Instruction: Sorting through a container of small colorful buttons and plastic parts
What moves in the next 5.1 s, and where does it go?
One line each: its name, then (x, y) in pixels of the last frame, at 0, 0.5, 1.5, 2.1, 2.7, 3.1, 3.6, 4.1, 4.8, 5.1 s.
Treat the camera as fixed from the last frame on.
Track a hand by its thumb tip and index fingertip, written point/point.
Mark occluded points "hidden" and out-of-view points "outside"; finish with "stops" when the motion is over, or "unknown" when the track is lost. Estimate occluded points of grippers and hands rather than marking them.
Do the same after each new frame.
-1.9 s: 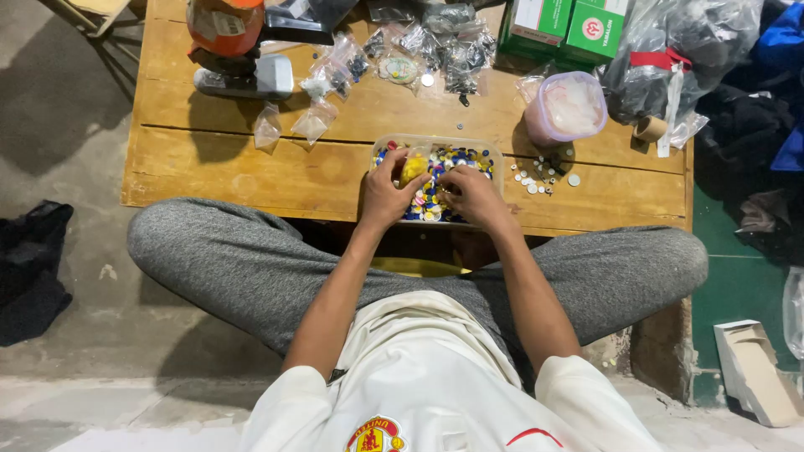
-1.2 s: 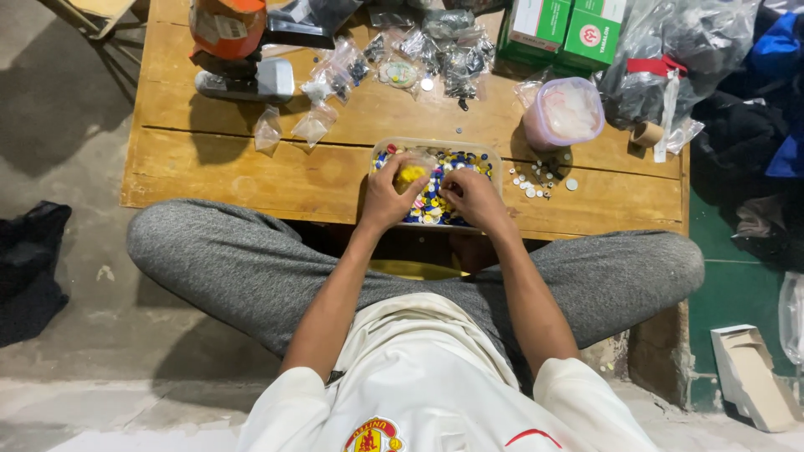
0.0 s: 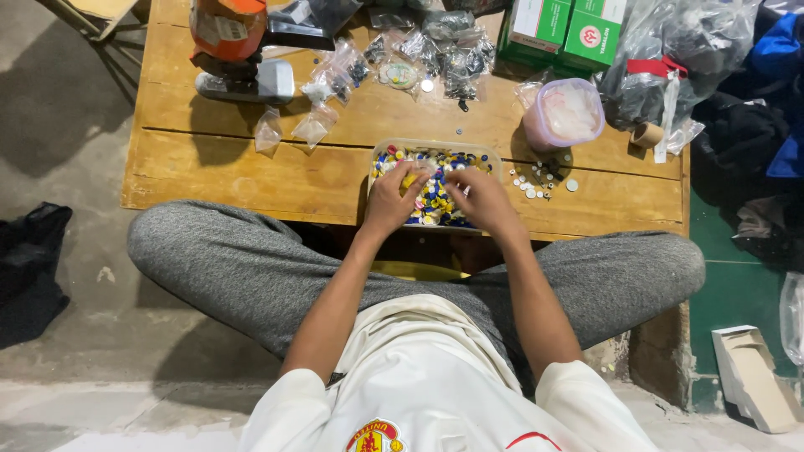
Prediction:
left hand: (429, 180)/(424, 172) (429, 176)/(423, 169) (429, 178)/(423, 170) (437, 185)/(431, 172) (439, 189)/(430, 173) (432, 184)/(418, 160) (426, 179)/(409, 156) (421, 175)/(407, 160) (436, 185)/(430, 166) (436, 184)/(435, 168)
right hand: (447, 187)/(442, 176) (442, 186)/(437, 178) (453, 181)/(444, 168) (450, 175)/(448, 162) (456, 171)/(448, 162) (436, 194)/(431, 178) (460, 176)/(448, 162) (464, 186)/(451, 163) (460, 179)/(446, 162) (454, 174)/(447, 165)

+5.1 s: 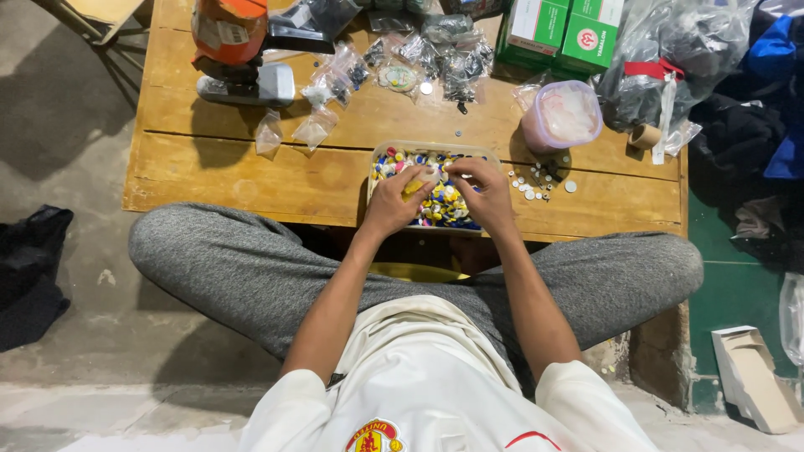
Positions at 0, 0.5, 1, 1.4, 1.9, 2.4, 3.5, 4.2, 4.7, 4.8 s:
left hand: (435, 186)/(433, 170) (439, 196)/(437, 177) (433, 186)/(419, 181) (432, 180)/(420, 179) (431, 175)/(416, 173) (433, 178)/(419, 178) (433, 186)/(423, 184) (435, 185)/(420, 164) stops
right hand: (453, 175)/(445, 166) (444, 179)/(439, 173) (435, 203)/(433, 189) (458, 178)/(447, 166) (447, 181)/(447, 168) (442, 187)/(440, 179) (450, 176)/(444, 168) (442, 198)/(441, 185) (447, 190)/(442, 178) (448, 189)/(442, 179)

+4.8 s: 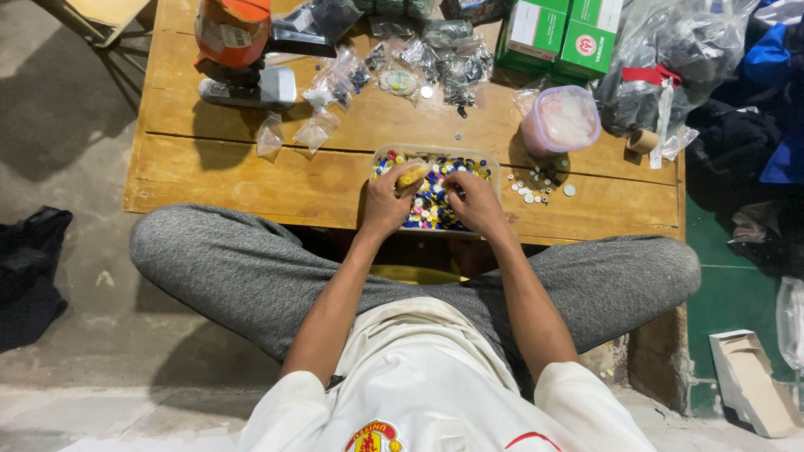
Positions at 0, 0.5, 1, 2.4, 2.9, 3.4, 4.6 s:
small clear bag of yellow buttons: (412, 176) (412, 180) (406, 180) (412, 183) (423, 192) (423, 192) (406, 181)
left hand: (425, 179)/(418, 167) (431, 185)/(418, 175) (431, 178)/(418, 171) (434, 182)/(419, 174) (440, 199)/(436, 182) (441, 198)/(437, 184) (423, 175)/(419, 174)
right hand: (448, 192)/(442, 182) (445, 193)/(444, 183) (453, 176)/(454, 173) (449, 186)/(446, 176) (443, 184)/(445, 175) (444, 182)/(443, 175) (449, 176)/(444, 168)

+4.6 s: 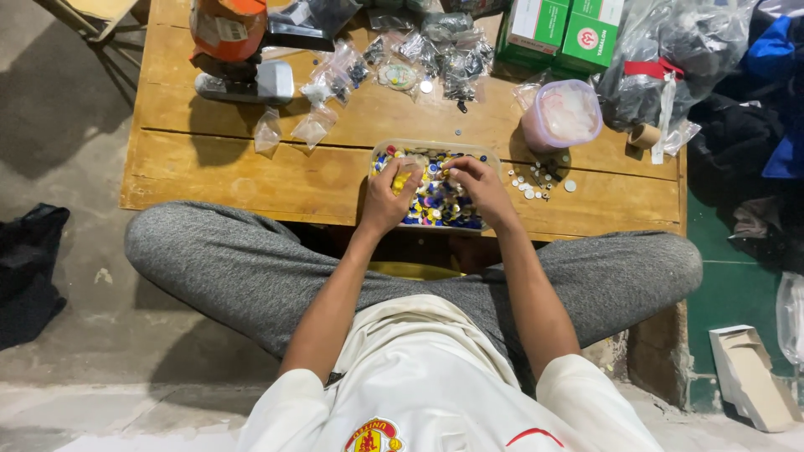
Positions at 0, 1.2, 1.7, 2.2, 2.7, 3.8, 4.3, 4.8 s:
small clear bag of yellow buttons: (404, 177) (404, 177) (405, 179) (412, 183) (423, 192) (421, 175) (416, 169) (413, 168)
left hand: (422, 171)/(418, 170) (423, 171)/(417, 172) (422, 172)/(417, 174) (431, 180)/(425, 171) (435, 206)/(433, 177) (435, 189)/(426, 164) (428, 182)/(414, 166) (422, 175)/(414, 170)
right hand: (448, 171)/(444, 164) (450, 181)/(441, 159) (451, 185)/(441, 172) (443, 176)/(443, 164) (436, 180)/(437, 171) (444, 177)/(445, 161) (435, 196)/(426, 181) (443, 180)/(438, 166)

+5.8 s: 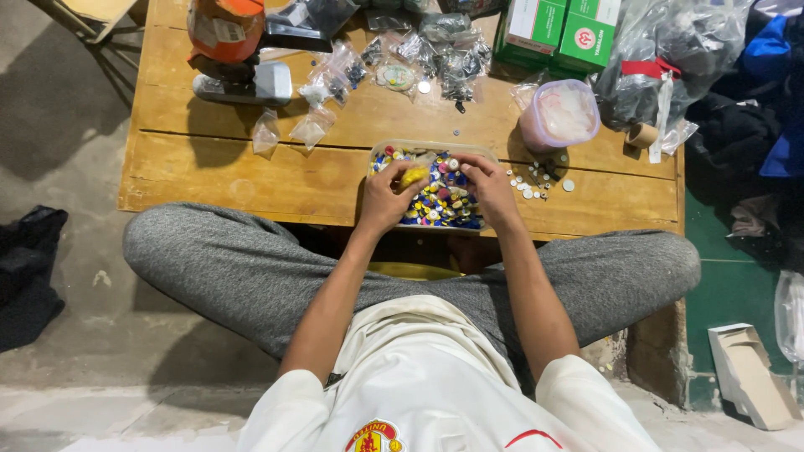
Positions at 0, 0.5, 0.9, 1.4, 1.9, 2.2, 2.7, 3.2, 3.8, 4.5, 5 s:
left hand: (428, 183)/(415, 169) (420, 170)/(406, 163) (417, 171)/(404, 162) (431, 180)/(420, 165) (438, 190)/(434, 175) (429, 180)/(416, 163) (426, 182)/(408, 156) (425, 182)/(407, 158) (426, 177)/(413, 164) (424, 179)/(409, 170) (428, 177)/(420, 168)
right hand: (460, 167)/(452, 154) (452, 167)/(446, 161) (441, 173)/(441, 164) (446, 172)/(447, 167) (436, 173)/(435, 172) (438, 183)/(437, 169) (438, 189)/(433, 175) (443, 182)/(438, 172) (446, 175)/(442, 163) (449, 173)/(447, 161) (463, 156)/(455, 151)

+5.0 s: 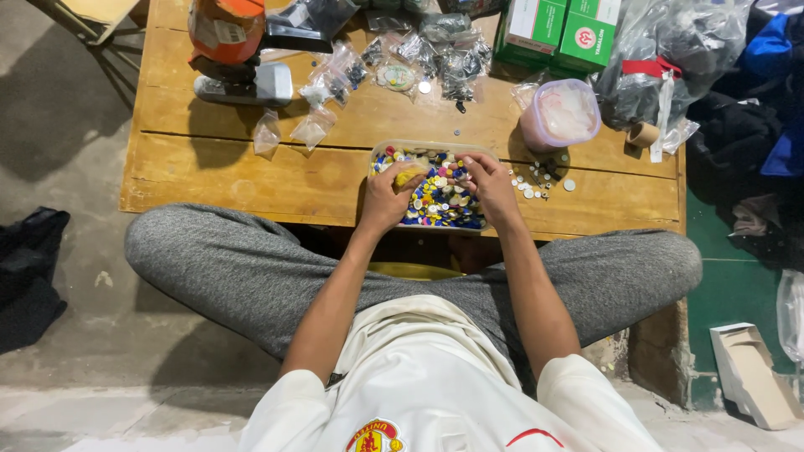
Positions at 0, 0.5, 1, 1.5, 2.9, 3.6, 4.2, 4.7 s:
right hand: (463, 156)/(456, 151) (465, 158)/(458, 152) (466, 158)/(459, 153) (464, 158)/(457, 153) (445, 172)/(449, 159) (450, 182)/(452, 163) (425, 200)/(428, 175) (431, 180)/(430, 160)

